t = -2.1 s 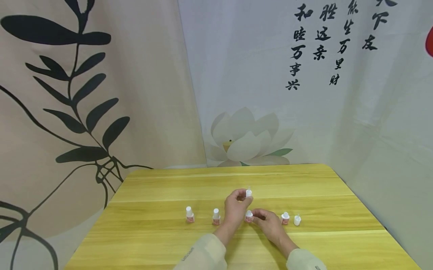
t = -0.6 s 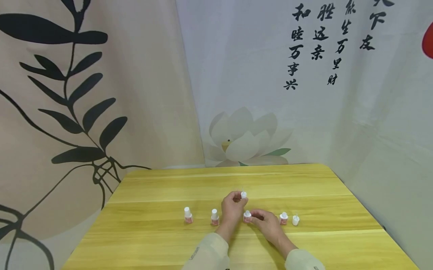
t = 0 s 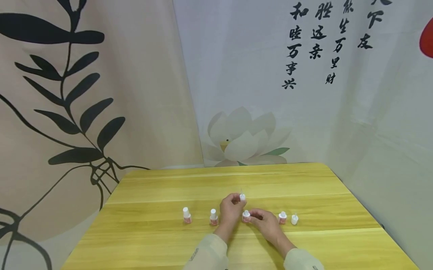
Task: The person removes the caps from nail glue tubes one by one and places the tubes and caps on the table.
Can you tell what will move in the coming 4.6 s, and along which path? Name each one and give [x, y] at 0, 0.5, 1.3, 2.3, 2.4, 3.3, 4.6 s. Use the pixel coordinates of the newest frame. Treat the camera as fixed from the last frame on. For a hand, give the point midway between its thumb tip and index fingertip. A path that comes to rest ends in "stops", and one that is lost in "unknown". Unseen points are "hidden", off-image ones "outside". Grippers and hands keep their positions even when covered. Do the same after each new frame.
white glue cap with brush: [242, 197] [243, 201] [242, 204] [243, 207] stops
left hand: [240, 199] [240, 202] [240, 206] [240, 208] [240, 208] [237, 206] [230, 175]
right hand: [242, 215] [241, 216] [242, 216] [242, 216] [242, 216] [243, 217] [233, 193]

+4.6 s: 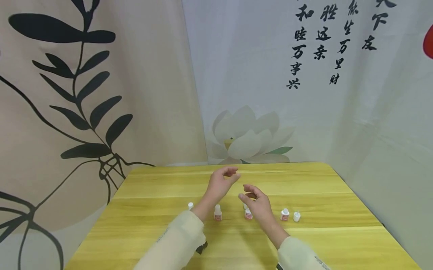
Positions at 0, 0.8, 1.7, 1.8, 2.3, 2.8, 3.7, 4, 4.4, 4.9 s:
left hand: [235, 172] [218, 183] [213, 202] [214, 203] [214, 205] stops
right hand: [237, 190] [217, 210] [216, 212] stops

